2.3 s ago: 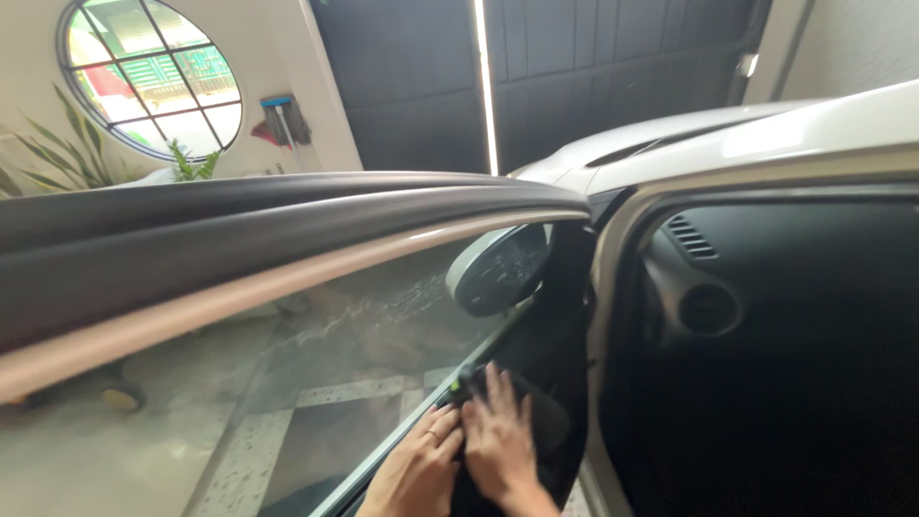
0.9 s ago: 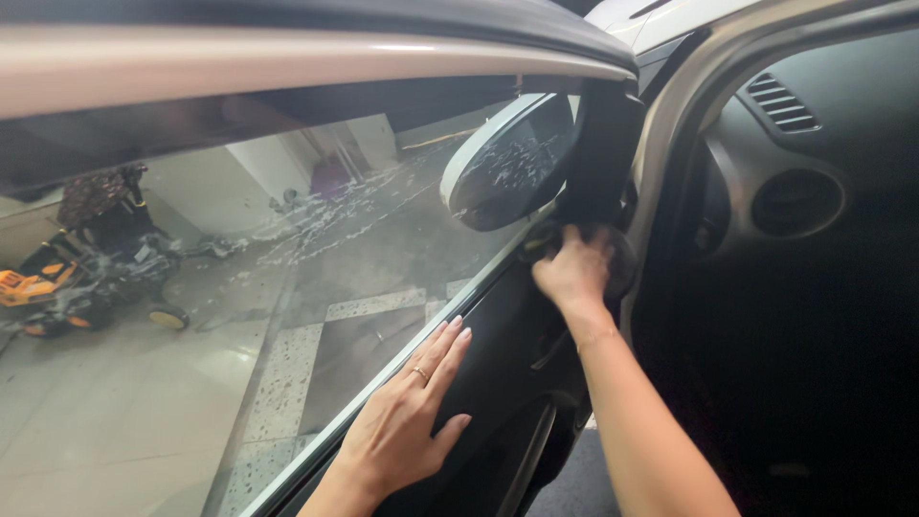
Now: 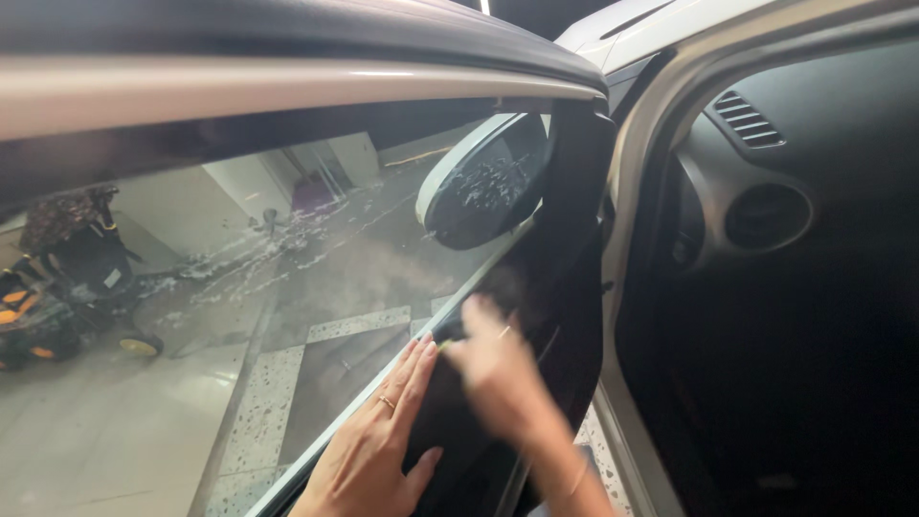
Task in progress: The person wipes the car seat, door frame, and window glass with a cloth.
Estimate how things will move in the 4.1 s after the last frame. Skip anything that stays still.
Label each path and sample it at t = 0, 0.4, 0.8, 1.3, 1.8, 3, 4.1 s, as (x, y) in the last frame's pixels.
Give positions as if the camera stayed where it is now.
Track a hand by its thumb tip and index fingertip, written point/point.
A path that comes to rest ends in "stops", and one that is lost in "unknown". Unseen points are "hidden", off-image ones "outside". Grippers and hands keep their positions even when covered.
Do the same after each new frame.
dark grey and lime-green cloth: (481, 327) (549, 251) (477, 338) (566, 239) (533, 291) (487, 195) (455, 210)
left hand: (439, 458)/(426, 348) (451, 458)/(431, 349) (441, 461)/(429, 357) (457, 445)/(442, 355) (453, 452)/(438, 371) (446, 447)/(457, 417) (451, 427)/(466, 401)
right hand: (458, 349)/(478, 312) (516, 261)/(543, 229) (442, 369)/(472, 322) (531, 253)/(554, 228) (494, 307)/(526, 271) (502, 203)/(542, 158) (489, 220)/(494, 168)

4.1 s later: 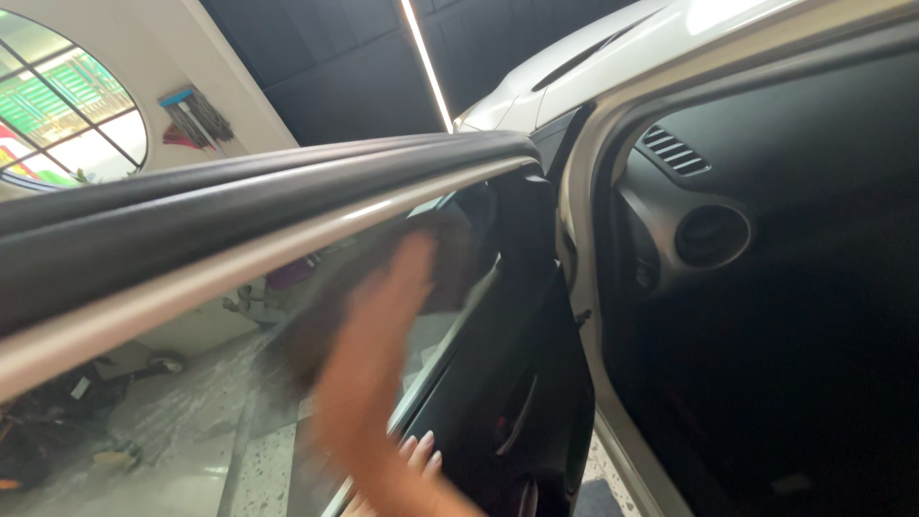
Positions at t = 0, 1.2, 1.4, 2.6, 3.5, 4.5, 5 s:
dark grey and lime-green cloth: (376, 304) (154, 483) (368, 351) (160, 412) (299, 344) (350, 259) (384, 340)
left hand: (422, 481)/(433, 453) outside/(404, 490) outside unknown
right hand: (403, 311)/(407, 260) (290, 369)/(324, 302) (348, 314)/(366, 273) outside/(100, 385) (187, 324)/(263, 267) (338, 223)/(319, 207) (398, 282)/(375, 287)

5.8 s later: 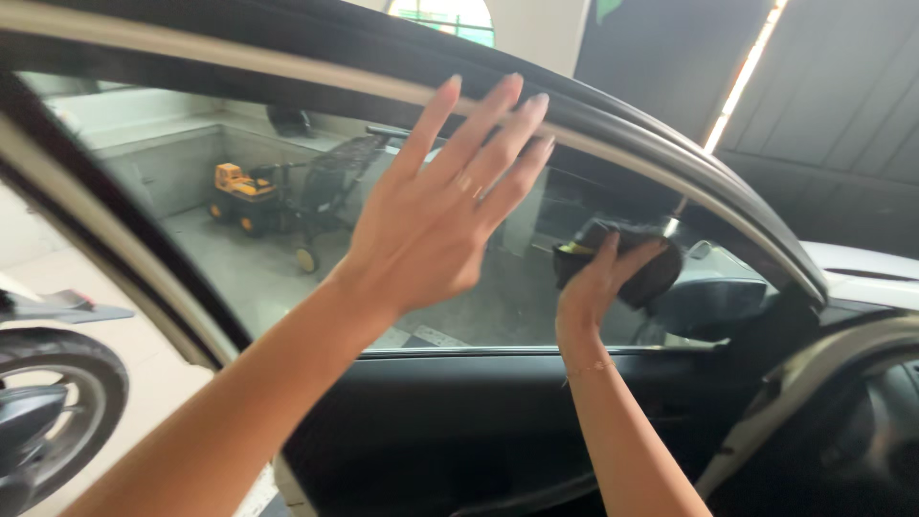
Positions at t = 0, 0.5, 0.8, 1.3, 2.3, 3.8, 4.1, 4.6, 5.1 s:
dark grey and lime-green cloth: (615, 264) (382, 249) (449, 221) (388, 222) (247, 210) (383, 254) (395, 266) (214, 270) (134, 195)
left hand: (475, 195)/(538, 138) (224, 234)/(271, 204) (137, 211)/(156, 176) (60, 153)/outside (3, 152)/outside (30, 173)/outside (71, 186)/(79, 139) (95, 192)/(63, 129) (62, 172)/outside
right hand: (619, 239)/(662, 241) (339, 275)/(359, 221) (410, 204)/(504, 172) (363, 210)/(412, 181) (215, 214)/(244, 170) (403, 206)/(463, 198) (399, 197)/(457, 172) (154, 268)/(156, 218) (61, 205)/(86, 143)

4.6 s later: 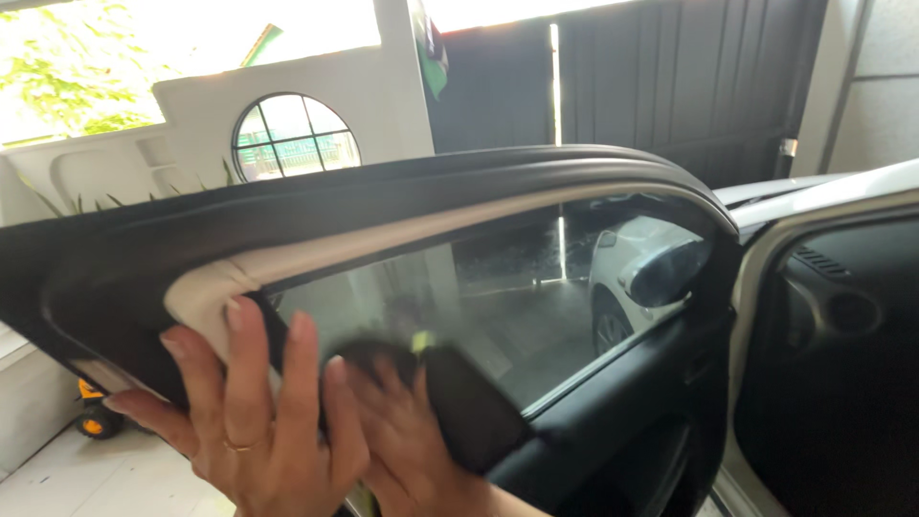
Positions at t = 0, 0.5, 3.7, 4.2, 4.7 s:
dark grey and lime-green cloth: (431, 405) (404, 354) (535, 310) (566, 322) (577, 307)
left hand: (330, 379)/(292, 326) (321, 368)/(265, 342) (412, 329)/(389, 293) (417, 328)/(402, 293) (480, 339)/(484, 302)
right hand: (365, 440)/(345, 386) (334, 403)/(344, 325) (505, 321)/(505, 293) (562, 275)/(589, 239) (578, 274)/(600, 254)

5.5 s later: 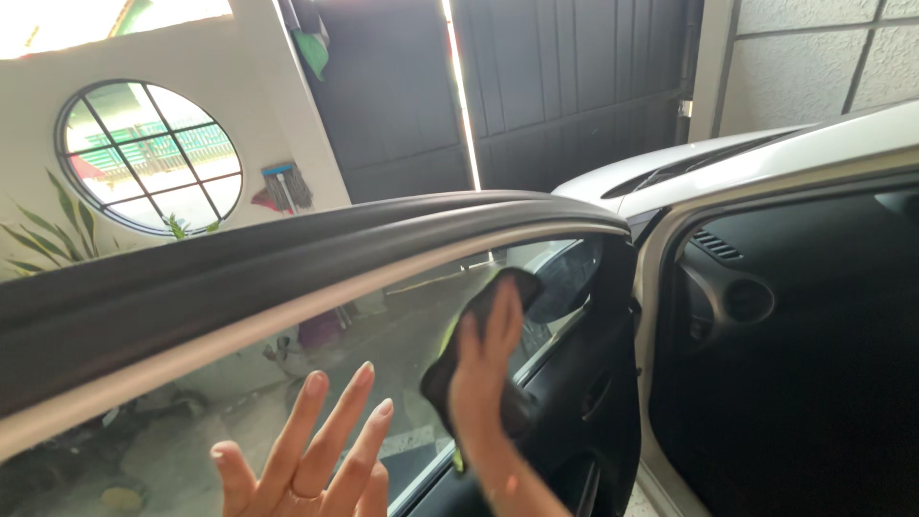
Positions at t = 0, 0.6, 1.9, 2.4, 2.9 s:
dark grey and lime-green cloth: (480, 359) (449, 365) (452, 368) (520, 353) (483, 356)
left hand: (366, 458)/(379, 416) (367, 448)/(378, 415) (353, 437)/(356, 435) (199, 437)/(257, 392) (247, 464)/(220, 421)
right hand: (467, 323)/(500, 288) (426, 356)/(447, 306) (418, 354)/(448, 311) (516, 300)/(543, 275) (456, 340)/(490, 293)

